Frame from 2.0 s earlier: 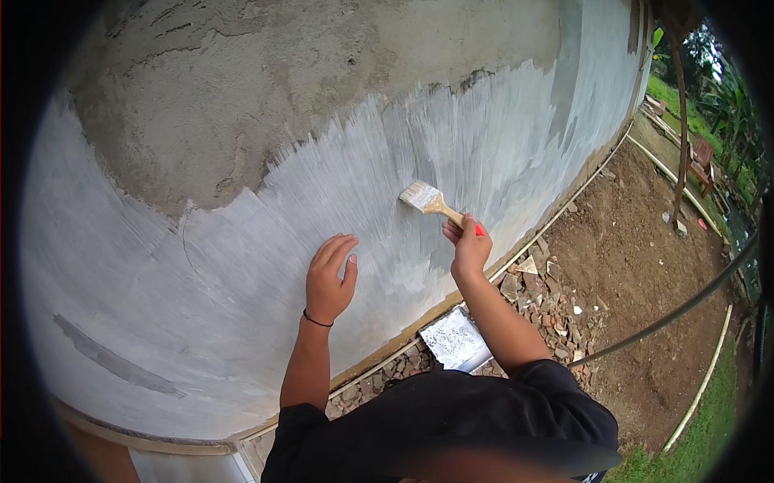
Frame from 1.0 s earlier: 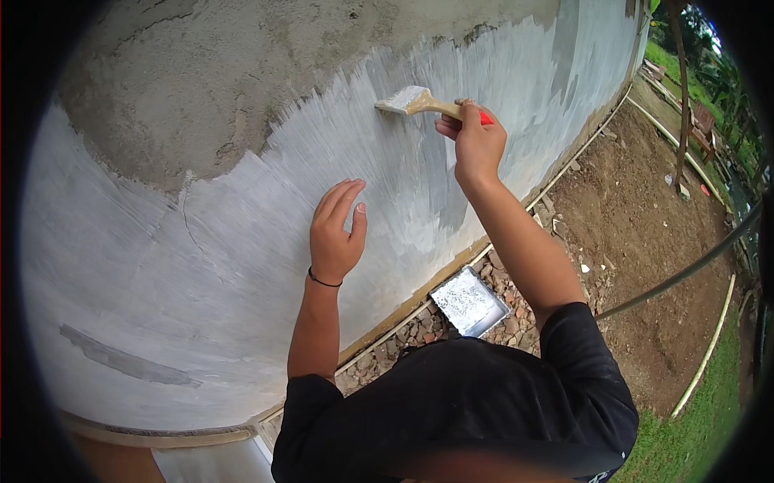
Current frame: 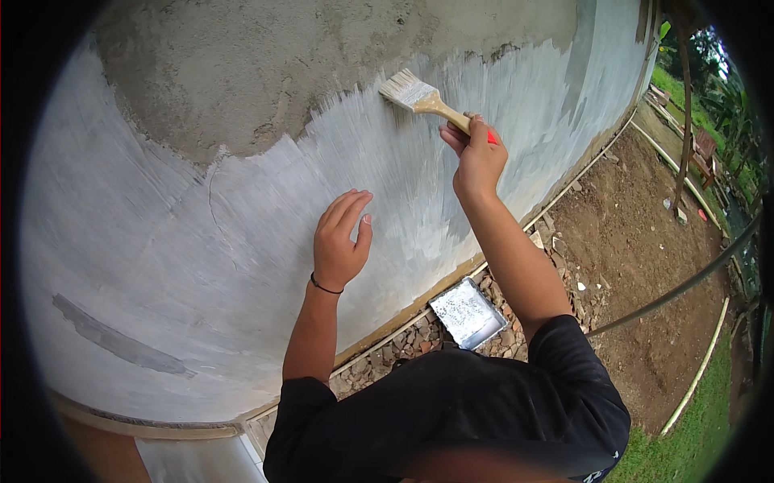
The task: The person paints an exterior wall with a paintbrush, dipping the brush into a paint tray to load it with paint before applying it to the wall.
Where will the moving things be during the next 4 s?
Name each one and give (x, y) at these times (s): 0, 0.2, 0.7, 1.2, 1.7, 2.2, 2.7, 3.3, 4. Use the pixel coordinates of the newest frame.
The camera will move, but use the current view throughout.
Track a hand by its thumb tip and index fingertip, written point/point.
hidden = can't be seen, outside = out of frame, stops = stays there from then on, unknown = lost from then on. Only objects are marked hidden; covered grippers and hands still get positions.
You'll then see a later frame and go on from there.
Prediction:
wooden paintbrush with red handle tip: (437, 105) (435, 152) (433, 107) (430, 117) (448, 155) (450, 178) (478, 86) (472, 154) (475, 162)
left hand: (364, 218)/(369, 198) (356, 221)/(361, 202) (350, 215)/(356, 197) (336, 193)/(341, 171) (346, 199)/(351, 178) (346, 214)/(350, 193) (375, 207)/(380, 186) (399, 212)/(404, 192) (392, 220)/(397, 199)
right hand: (479, 116)/(463, 114) (473, 155)/(460, 155) (477, 121)/(462, 121) (471, 141)/(455, 138) (480, 154)/(469, 156) (480, 184)/(469, 183) (512, 102)/(498, 102) (496, 152)/(486, 155) (494, 158)/(486, 160)

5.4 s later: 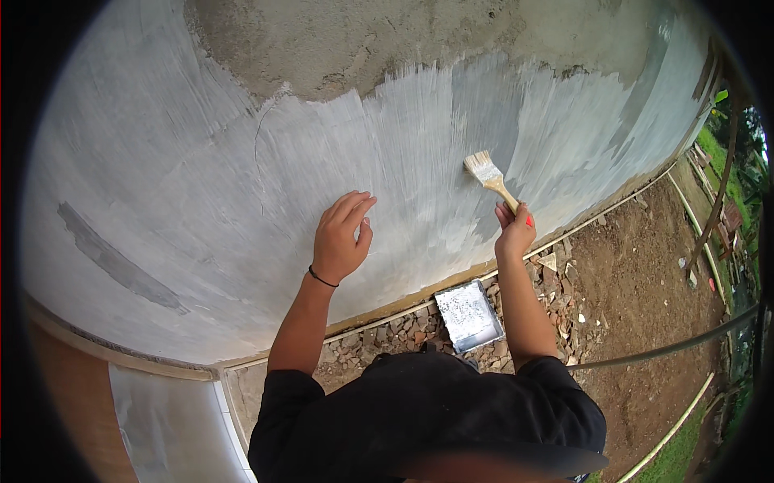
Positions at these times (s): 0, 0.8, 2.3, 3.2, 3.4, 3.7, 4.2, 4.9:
wooden paintbrush with red handle tip: (498, 186) (493, 352) (479, 335) (486, 337) (483, 335) (492, 334) stops
left hand: (364, 221)/(374, 201) (465, 329)/(470, 324) (451, 346)/(452, 344) (459, 343)/(459, 341) (454, 345)/(454, 343) (453, 347)/(453, 345) (453, 350)/(454, 348) (461, 348)/(461, 346)
right hand: (525, 203)/(516, 200) (498, 349)/(496, 352) (480, 333)/(480, 334) (480, 341)/(483, 341) (478, 340)/(481, 341) (492, 336)/(495, 336) (492, 342)/(494, 341) (493, 343)/(495, 343)

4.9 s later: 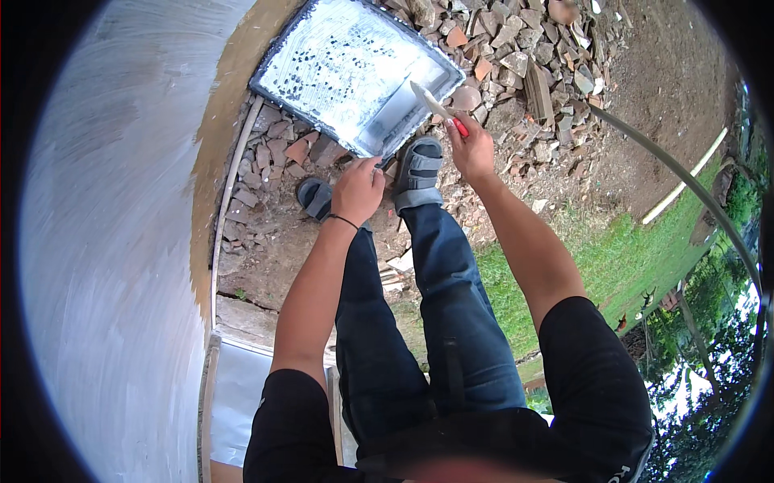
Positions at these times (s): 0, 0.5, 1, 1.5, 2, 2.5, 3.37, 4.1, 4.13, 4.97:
wooden paintbrush with red handle tip: (438, 109) (442, 108) (443, 106) (492, 90) (626, 15) hidden hidden hidden hidden hidden
left hand: (378, 171)/(378, 157) (377, 174)/(377, 160) (372, 181)/(371, 165) (305, 306)/(298, 277) (296, 422)/(282, 397) unknown
right hand: (449, 122)/(452, 112) (449, 121)/(453, 114) (452, 123)/(457, 113) (543, 109)/(511, 104) (712, 104)/(659, 63) unknown

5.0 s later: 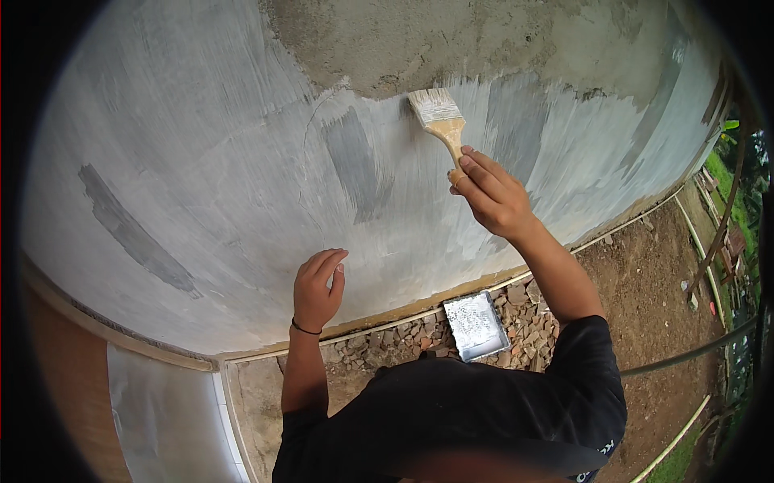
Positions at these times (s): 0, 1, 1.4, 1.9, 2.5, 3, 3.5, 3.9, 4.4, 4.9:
wooden paintbrush with red handle tip: (450, 134) (449, 176) (435, 174) (430, 205) (393, 280) (370, 131) (386, 263) (362, 141) (394, 275) (369, 156)
right hand: (455, 189)/(455, 176) (458, 204)/(457, 190) (447, 221)/(440, 213) (437, 227)/(434, 217) (399, 299)/(394, 291) (379, 184)/(373, 169) (386, 286)/(383, 277) (374, 198)/(362, 184) (395, 293)/(392, 285) (385, 207)/(378, 196)

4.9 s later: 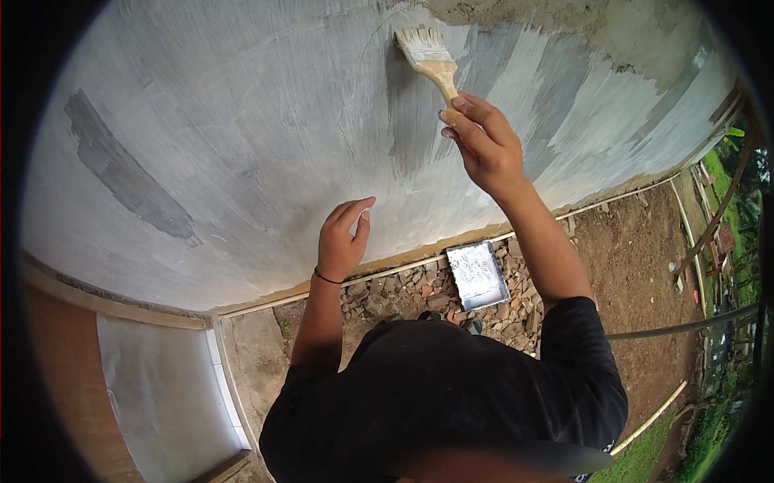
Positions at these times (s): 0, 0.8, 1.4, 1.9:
wooden paintbrush with red handle tip: (441, 76) (455, 53) (434, 186) (446, 166)
left hand: (365, 213)/(371, 202) (381, 224)/(386, 215) (404, 230)/(407, 219) (440, 208)/(445, 200)
right hand: (449, 132)/(449, 117) (457, 112)/(454, 94) (429, 212)/(426, 203) (456, 210)/(451, 201)

